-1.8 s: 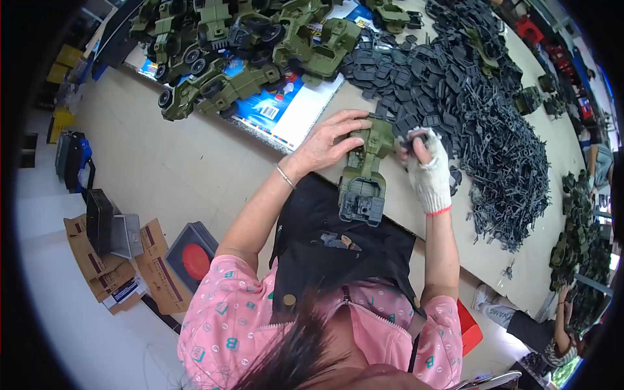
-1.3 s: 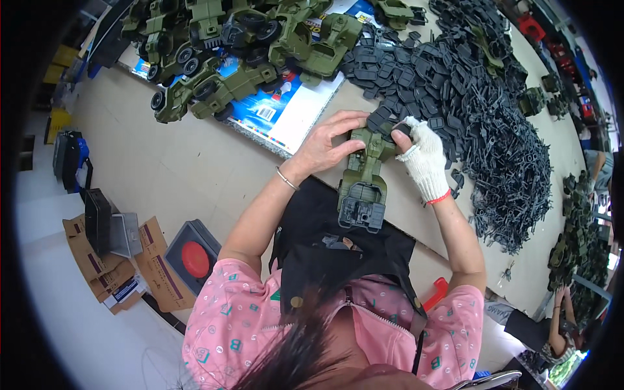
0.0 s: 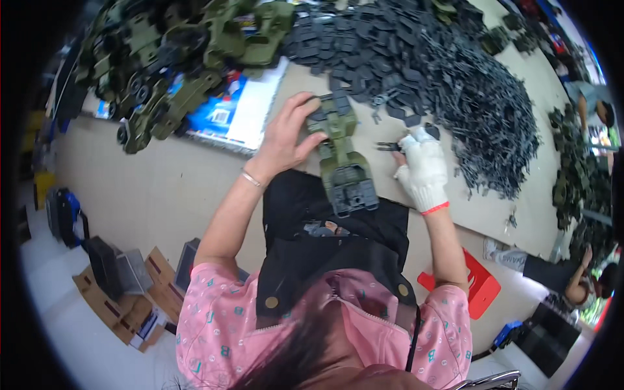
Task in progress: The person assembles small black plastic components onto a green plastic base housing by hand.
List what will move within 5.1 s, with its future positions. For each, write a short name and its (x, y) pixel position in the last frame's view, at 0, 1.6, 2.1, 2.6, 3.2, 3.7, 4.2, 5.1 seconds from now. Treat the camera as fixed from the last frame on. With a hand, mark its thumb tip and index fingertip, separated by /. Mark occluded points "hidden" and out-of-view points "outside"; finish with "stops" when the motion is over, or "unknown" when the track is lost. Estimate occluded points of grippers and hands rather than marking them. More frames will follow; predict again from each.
green toy vehicle body with black rack: (342, 156) (335, 138) (541, 190) hidden hidden hidden hidden hidden
green toy vehicle body with black rack: hidden hidden hidden hidden outside (354, 134) (350, 147) (342, 148)
flat black plastic panel: hidden hidden (425, 149) (425, 149) (425, 156) (424, 150) (351, 97) (339, 98)
thin black plastic handlebar: (388, 147) (324, 117) hidden hidden hidden hidden hidden hidden
left hand: (316, 135)/(313, 103) (322, 137)/(301, 112) (368, 137)/(367, 108) outside outside (303, 111)/(334, 83) (334, 132)/(332, 92) (330, 128)/(324, 84)
right hand: (398, 154)/(403, 146) (325, 144)/(337, 71) (540, 212)/(544, 218) (514, 163)/(518, 156) (424, 159)/(434, 141) (427, 156)/(426, 151) (367, 100)/(363, 97) (354, 104)/(363, 86)

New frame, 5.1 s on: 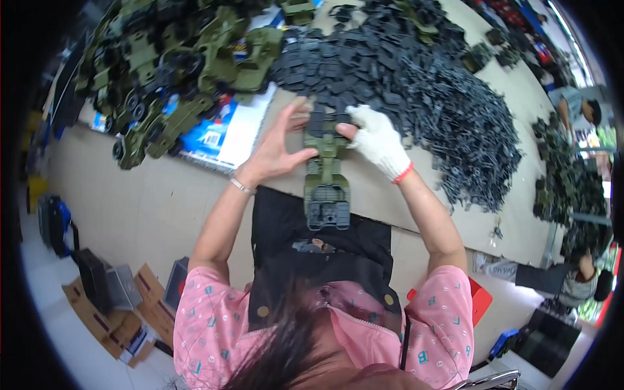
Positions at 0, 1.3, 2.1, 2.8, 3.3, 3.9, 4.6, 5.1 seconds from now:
green toy vehicle body with black rack: (327, 171) (349, 169) (356, 176) (363, 189) (504, 211) hidden hidden hidden
green toy vehicle body with black rack: (298, 11) (298, 11) (298, 11) (298, 11) (298, 11) (321, 91) (340, 170) (329, 178)
flat black plastic panel: hidden hidden hidden hidden hidden hidden (428, 119) (377, 155)
thin black plastic handlebar: hidden (376, 123) (347, 148) hidden hidden hidden hidden hidden
left hand: (316, 151)/(310, 109) (329, 161)/(321, 127) (334, 165)/(325, 131) (343, 174)/(331, 138) (403, 194)/(417, 164) (350, 14)/(329, 10) (305, 180)/(321, 176) (314, 171)/(317, 129)
right hand: (338, 128)/(348, 111) (383, 121)/(381, 117) (356, 150)/(358, 141) (313, 138)/(315, 109) (493, 247)/(509, 243) (439, 187)/(441, 176) (428, 117)/(435, 105) (383, 160)/(383, 148)

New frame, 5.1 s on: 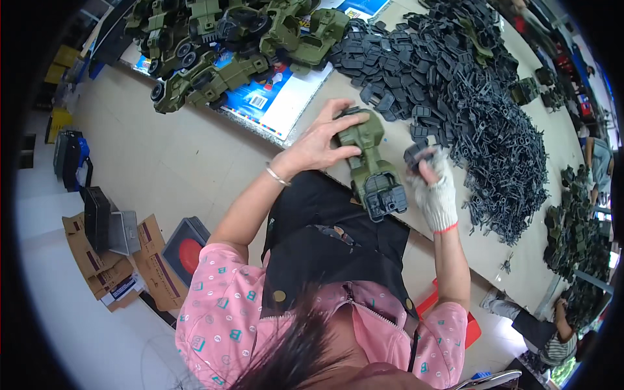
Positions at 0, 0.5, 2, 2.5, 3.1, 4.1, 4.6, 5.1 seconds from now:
green toy vehicle body with black rack: (371, 164) (373, 162) (369, 170) (382, 168) (387, 171) (410, 187) (403, 171) (542, 252)
flat black plastic panel: (416, 156) (385, 111) (382, 120) (383, 116) (383, 116) hidden hidden hidden
thin black plastic handlebar: hidden hidden hidden (472, 139) (427, 162) hidden hidden hidden
left hand: (353, 157)/(365, 116) (362, 147)/(373, 111) (354, 149)/(375, 118) (364, 151)/(377, 120) (369, 152)/(377, 122) (394, 168)/(385, 129) (387, 158)/(370, 118) (346, 130)/(342, 108)
right hand: (422, 162)/(423, 151) (394, 121)/(402, 117) (452, 168)/(453, 160) (458, 164)/(465, 146) (430, 172)/(433, 165) (377, 123)/(385, 107) (374, 139)/(401, 94) (532, 272)/(535, 269)

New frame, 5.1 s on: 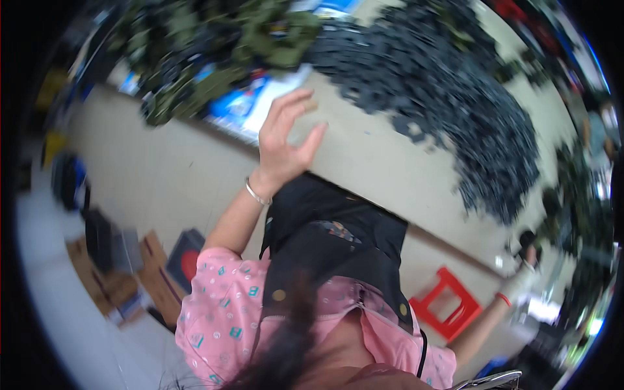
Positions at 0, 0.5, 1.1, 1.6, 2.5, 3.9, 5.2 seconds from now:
green toy vehicle body: hidden (248, 36) (324, 131) (331, 134) (340, 140) (344, 152) (372, 164)
flat black plastic panel: hidden hidden (392, 108) (371, 122) (350, 96) (338, 108) hidden
left hand: (319, 127)/(311, 106) (263, 20)/outside (340, 121)/(320, 74) (380, 137)/(379, 93) (324, 115)/(329, 95) (324, 132)/(322, 104) (351, 152)/(333, 125)
right hand: (532, 247)/(536, 244) (470, 166)/(476, 150) (390, 117)/(398, 100) (372, 126)/(374, 103) (358, 102)/(360, 100) (429, 136)/(438, 138) (319, 117)/(327, 96)

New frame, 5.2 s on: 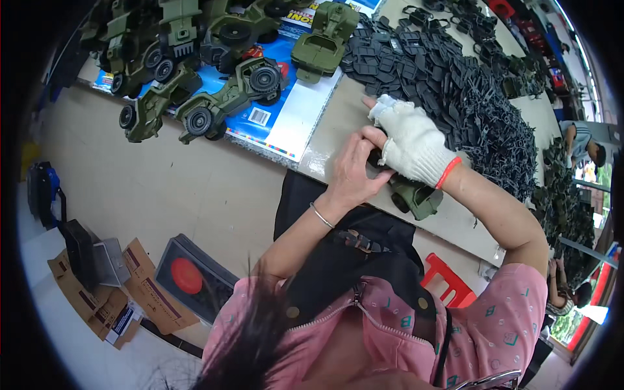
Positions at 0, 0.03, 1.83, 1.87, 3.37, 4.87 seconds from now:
green toy vehicle body: (231, 97) (231, 97) hidden hidden (325, 128) (370, 151)
left hand: (388, 170)/(376, 143) (387, 171)/(375, 142) (402, 36)/(390, 26) (404, 37)/(394, 25) (334, 189)/(335, 152) (353, 132)/(357, 103)
right hand: (366, 135)/(368, 109) (365, 134)/(368, 106) (494, 110)/(494, 94) (484, 100)/(484, 85) (343, 156)/(336, 142) (408, 113)/(402, 106)

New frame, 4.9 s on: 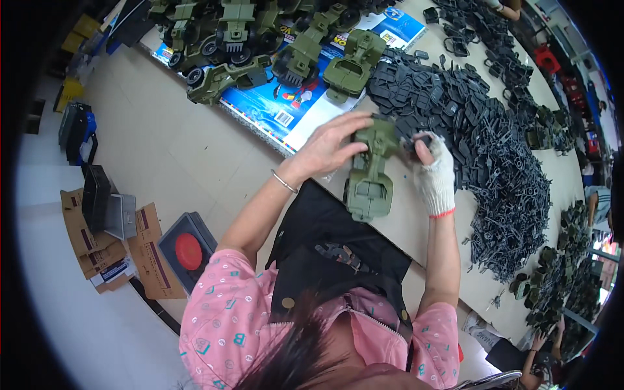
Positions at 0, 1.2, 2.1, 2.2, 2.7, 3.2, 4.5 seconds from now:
green toy vehicle body: (371, 168) (366, 173) (387, 188) (390, 192) (396, 194) (393, 197) (504, 237)
flat black plastic panel: (413, 142) (378, 128) (382, 143) (383, 149) (388, 154) (390, 158) hidden
thin black plastic handlebar: hidden hidden (459, 216) (450, 213) (457, 210) (405, 171) hidden
left hand: (361, 148)/(368, 122) (353, 148)/(370, 116) (367, 169)/(372, 139) (369, 174)/(372, 145) (377, 182)/(374, 151) (380, 187)/(376, 155) (434, 223)/(454, 189)
right hand: (415, 140)/(413, 134) (384, 139)/(393, 127) (453, 241)/(460, 227) (437, 235)/(443, 222) (451, 227)/(458, 223) (395, 179)/(409, 172) (491, 266)/(510, 257)

